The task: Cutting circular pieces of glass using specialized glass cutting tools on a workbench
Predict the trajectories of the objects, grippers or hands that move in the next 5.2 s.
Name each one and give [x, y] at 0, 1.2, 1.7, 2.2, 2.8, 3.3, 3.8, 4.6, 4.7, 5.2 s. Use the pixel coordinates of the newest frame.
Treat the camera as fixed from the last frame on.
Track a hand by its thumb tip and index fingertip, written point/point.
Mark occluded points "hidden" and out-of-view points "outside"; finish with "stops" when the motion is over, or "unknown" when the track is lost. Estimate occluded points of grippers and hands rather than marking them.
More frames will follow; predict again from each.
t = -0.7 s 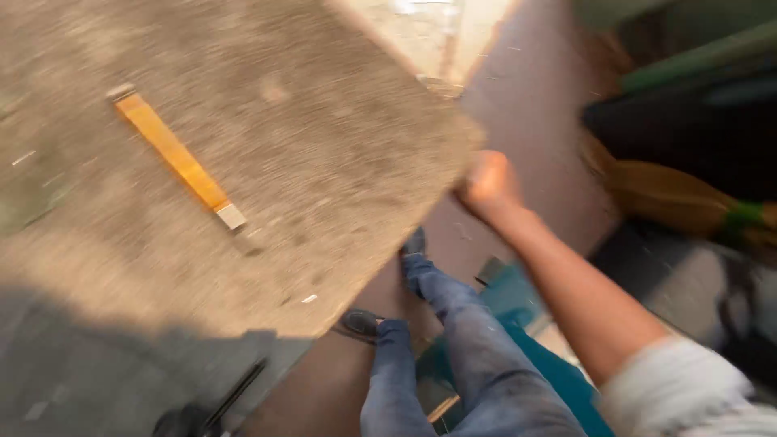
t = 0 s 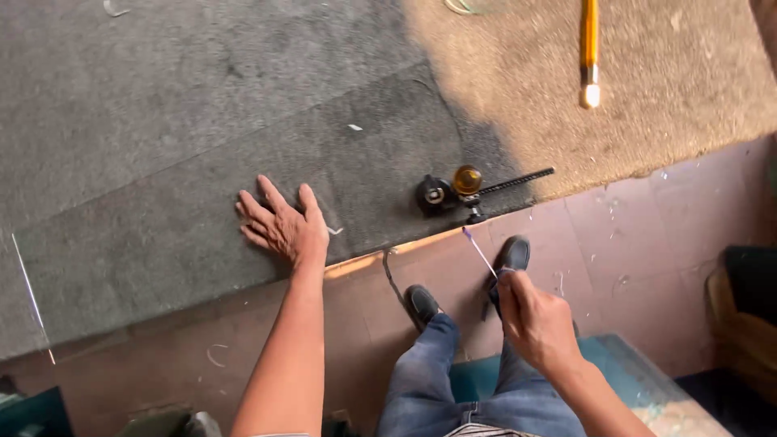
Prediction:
black circular glass cutter with amber knob: [461, 191] [461, 191] [461, 191] [461, 191] [461, 191] [461, 191] [461, 191] [443, 168] [447, 163] [479, 182]
thin oil swab stick: [482, 254] [410, 213] [421, 232] [439, 254] [472, 228] [458, 143] [504, 156] [497, 12] stops
left hand: [300, 188]/[257, 180] [269, 201]/[223, 198] [267, 201]/[221, 196] [264, 200]/[219, 196] [267, 200]/[222, 196] [267, 199]/[222, 195] [265, 198]/[223, 195] [272, 199]/[229, 196] [272, 197]/[230, 195] unknown
right hand: [506, 291]/[512, 294] [439, 247]/[432, 249] [447, 264]/[447, 274] [471, 281]/[468, 292] [508, 237]/[507, 243] [515, 141]/[505, 132] [551, 130]/[550, 138] [522, 153]/[522, 145] [524, 160]/[525, 155] [526, 167]/[534, 170]

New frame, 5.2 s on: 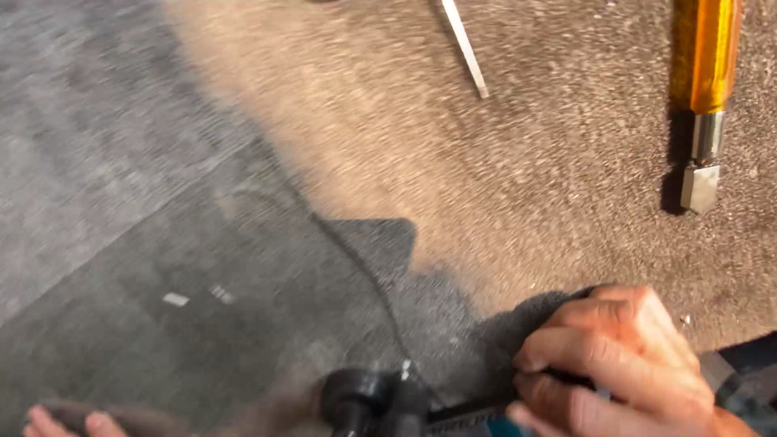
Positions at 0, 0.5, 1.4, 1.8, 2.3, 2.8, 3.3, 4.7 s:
black circular glass cutter with amber knob: [410, 413] [393, 417] [344, 395] outside [316, 399] [414, 295] [426, 329] [344, 345]
right hand: [502, 412]/[522, 391] [501, 403]/[519, 381] outside outside [272, 389]/[232, 316] [433, 258]/[479, 225] [447, 332]/[537, 330] [336, 399]/[346, 380]

